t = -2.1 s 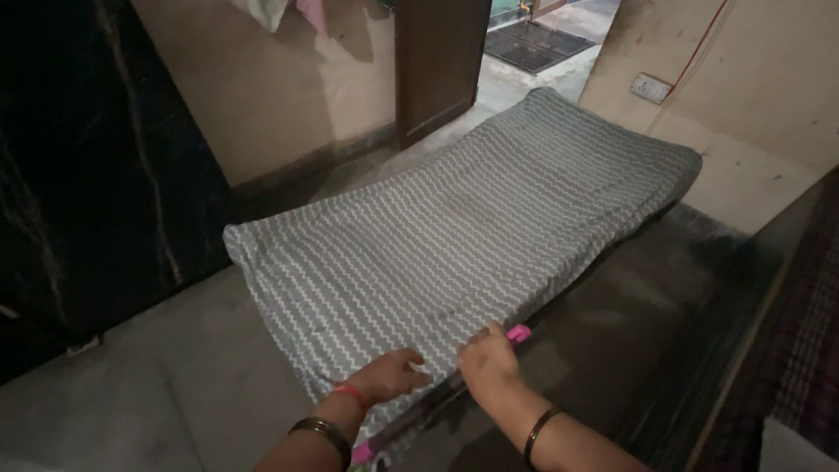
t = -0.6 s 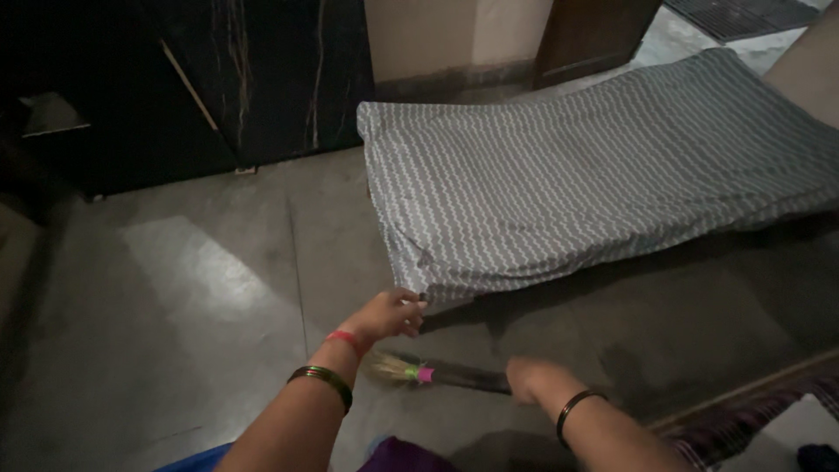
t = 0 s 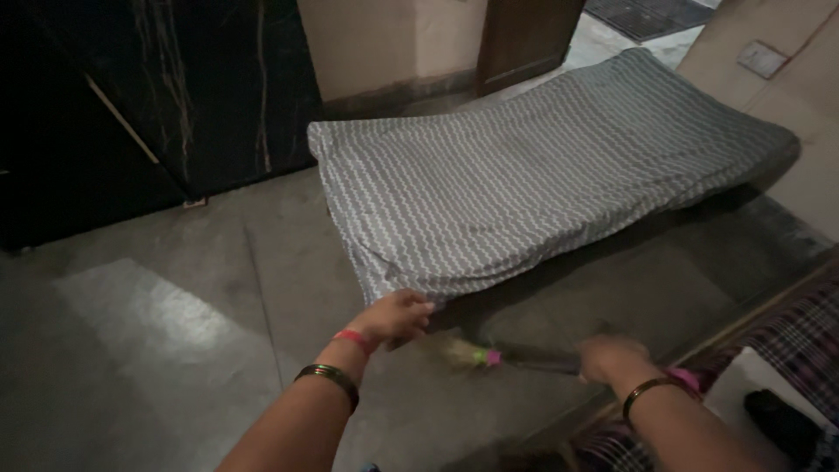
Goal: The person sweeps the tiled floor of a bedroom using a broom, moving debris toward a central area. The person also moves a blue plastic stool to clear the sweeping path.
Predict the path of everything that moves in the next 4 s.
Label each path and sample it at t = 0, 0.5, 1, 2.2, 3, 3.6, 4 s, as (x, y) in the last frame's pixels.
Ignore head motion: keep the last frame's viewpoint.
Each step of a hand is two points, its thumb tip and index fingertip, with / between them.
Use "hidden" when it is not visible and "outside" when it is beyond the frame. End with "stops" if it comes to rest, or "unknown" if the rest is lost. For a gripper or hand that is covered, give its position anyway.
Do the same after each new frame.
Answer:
grass broom with pink handle: (518, 359) (484, 362) (485, 352) (462, 351) (394, 357) (384, 345) (422, 343)
left hand: (429, 307)/(426, 307) (432, 307)/(431, 304) (429, 315)/(426, 311) (360, 317)/(367, 318) (312, 309)/(323, 310) (320, 310)/(332, 310) (335, 307)/(345, 311)
right hand: (585, 375)/(588, 357) (560, 383)/(561, 371) (555, 371)/(552, 368) (463, 389)/(463, 400) (406, 344)/(408, 343) (399, 331)/(402, 334) (414, 345)/(417, 350)

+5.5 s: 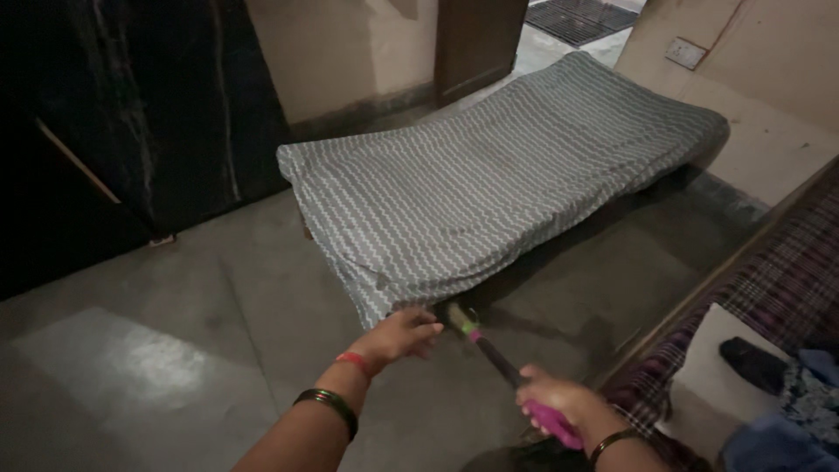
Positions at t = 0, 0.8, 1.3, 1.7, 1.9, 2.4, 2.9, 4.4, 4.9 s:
grass broom with pink handle: (492, 354) (501, 367) (488, 368) (507, 339) (511, 366) (501, 325) (509, 345) (556, 298) (577, 328)
left hand: (436, 326)/(436, 325) (443, 334)/(439, 331) (429, 327)/(427, 325) (435, 322)/(428, 320) (439, 323)/(434, 322) (441, 311)/(439, 312) (437, 287)/(437, 288) (496, 273)/(490, 276) (500, 266)/(494, 268)
right hand: (519, 397)/(520, 377) (496, 359)/(494, 366) (483, 352)/(483, 354) (496, 347)/(495, 355) (510, 346)/(511, 351) (505, 338)/(504, 344) (518, 328)/(512, 330) (552, 305)/(552, 313) (572, 311)/(573, 314)

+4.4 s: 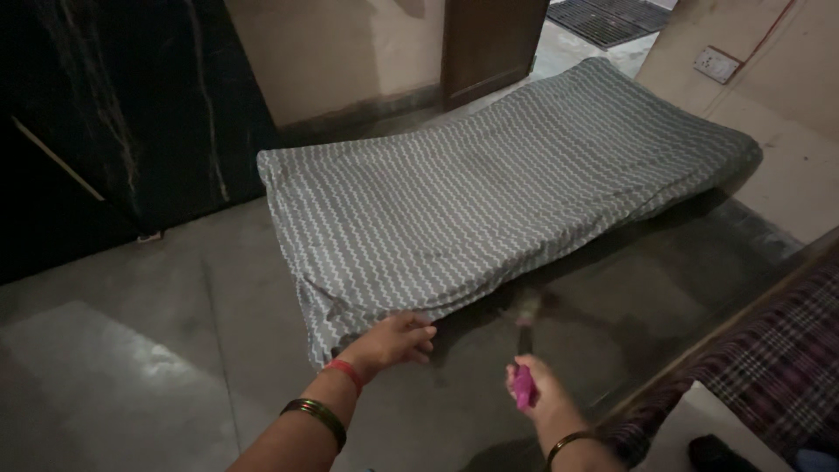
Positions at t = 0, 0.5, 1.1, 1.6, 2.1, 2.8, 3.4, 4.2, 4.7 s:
grass broom with pink handle: (524, 346) (544, 382) (530, 349) (509, 365) (538, 378) (504, 375) (557, 364) (543, 307) (555, 297)
left hand: (431, 329)/(432, 327) (437, 321)/(438, 319) (434, 318)/(436, 317) (455, 321)/(456, 320) (450, 324)/(450, 324) (462, 317)/(462, 315) (473, 285)/(475, 290) (468, 233)/(471, 243) (473, 213)/(475, 222)
right hand: (518, 354)/(518, 362) (541, 362)/(543, 365) (525, 354)/(528, 356) (565, 395)/(560, 373) (599, 397)/(598, 383) (558, 398)/(555, 387) (563, 341)/(562, 348) (553, 297)/(549, 300) (560, 280)/(559, 281)

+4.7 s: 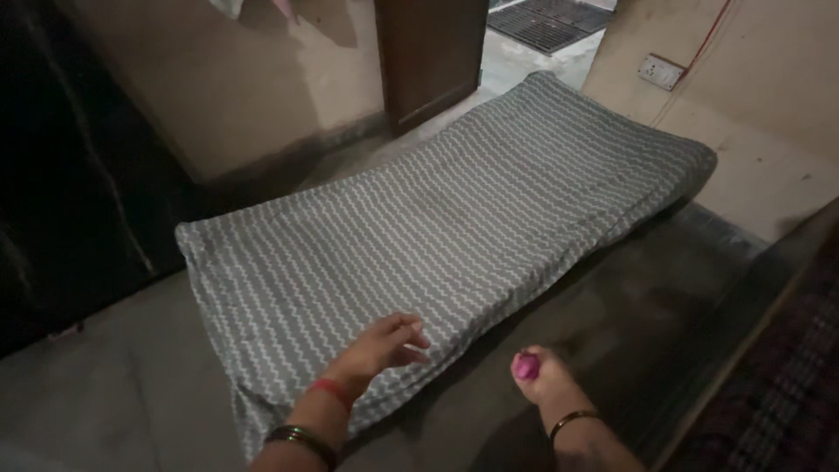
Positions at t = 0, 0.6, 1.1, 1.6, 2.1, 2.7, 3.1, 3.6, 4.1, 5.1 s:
grass broom with pink handle: (528, 364) (565, 361) (546, 318) (562, 355) (583, 309) (611, 321) (608, 282) (629, 316) (634, 297) (659, 291)
left hand: (415, 324)/(421, 324) (467, 306)/(467, 312) (454, 295)/(457, 298) (458, 285)/(461, 290) (495, 265)/(498, 271) (532, 231)/(528, 239) (554, 229)/(549, 238) (560, 229)/(555, 238) (568, 219)/(565, 228) (587, 201)/(582, 211)
right hand: (531, 344)/(530, 346) (578, 338)/(571, 338) (545, 328)/(545, 334) (570, 335)/(565, 337) (587, 294)/(585, 295) (610, 300)/(608, 307) (613, 285)/(609, 288) (627, 293)/(623, 299) (624, 284)/(624, 290) (659, 279)/(659, 281)

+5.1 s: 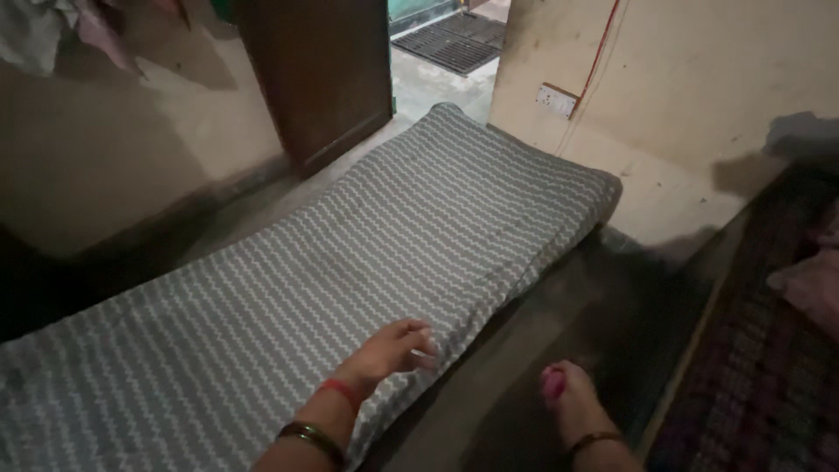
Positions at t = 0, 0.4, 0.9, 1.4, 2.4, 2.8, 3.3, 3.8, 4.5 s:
grass broom with pink handle: (556, 378) (563, 358) (576, 336) (565, 298) (667, 289) (648, 281) (657, 268) (677, 248) (660, 260)
left hand: (423, 325)/(429, 329) (485, 300)/(487, 304) (482, 288)/(483, 292) (478, 266)/(480, 272) (576, 219)/(569, 230) (597, 209)/(590, 223) (614, 194)/(607, 208) (611, 197)/(605, 211) (633, 189)/(624, 205)
right hand: (555, 362)/(555, 365) (555, 347)/(557, 354) (563, 321)/(565, 325) (556, 292)/(555, 298) (658, 276)/(654, 282) (643, 276)/(644, 278) (646, 252)/(648, 255) (674, 275)/(672, 278) (688, 292)/(685, 294)

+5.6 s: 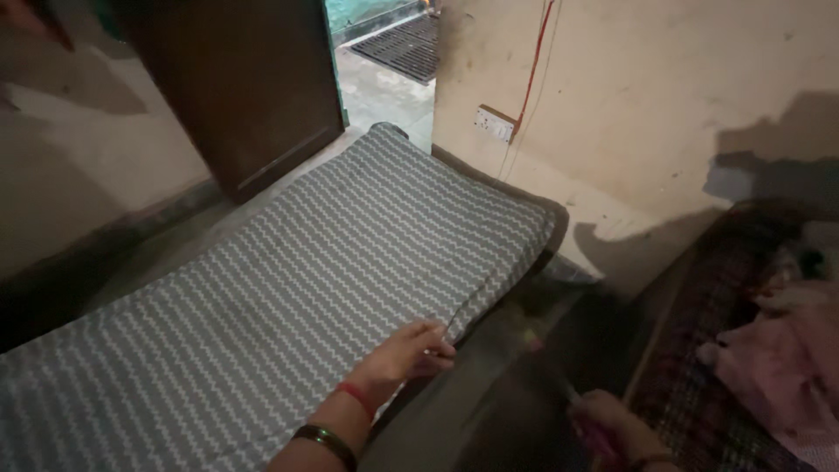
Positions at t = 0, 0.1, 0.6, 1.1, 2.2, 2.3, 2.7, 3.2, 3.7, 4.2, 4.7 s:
grass broom with pink handle: (553, 368) (557, 383) (474, 416) (472, 457) outside outside outside outside outside outside outside
left hand: (435, 328)/(443, 331) (420, 341)/(429, 342) (347, 413)/(364, 412) (276, 448)/(301, 442) outside outside outside outside outside outside outside
right hand: (569, 410)/(575, 420) (568, 424)/(572, 434) (499, 465)/(502, 462) (460, 465)/outside outside outside outside outside outside outside outside

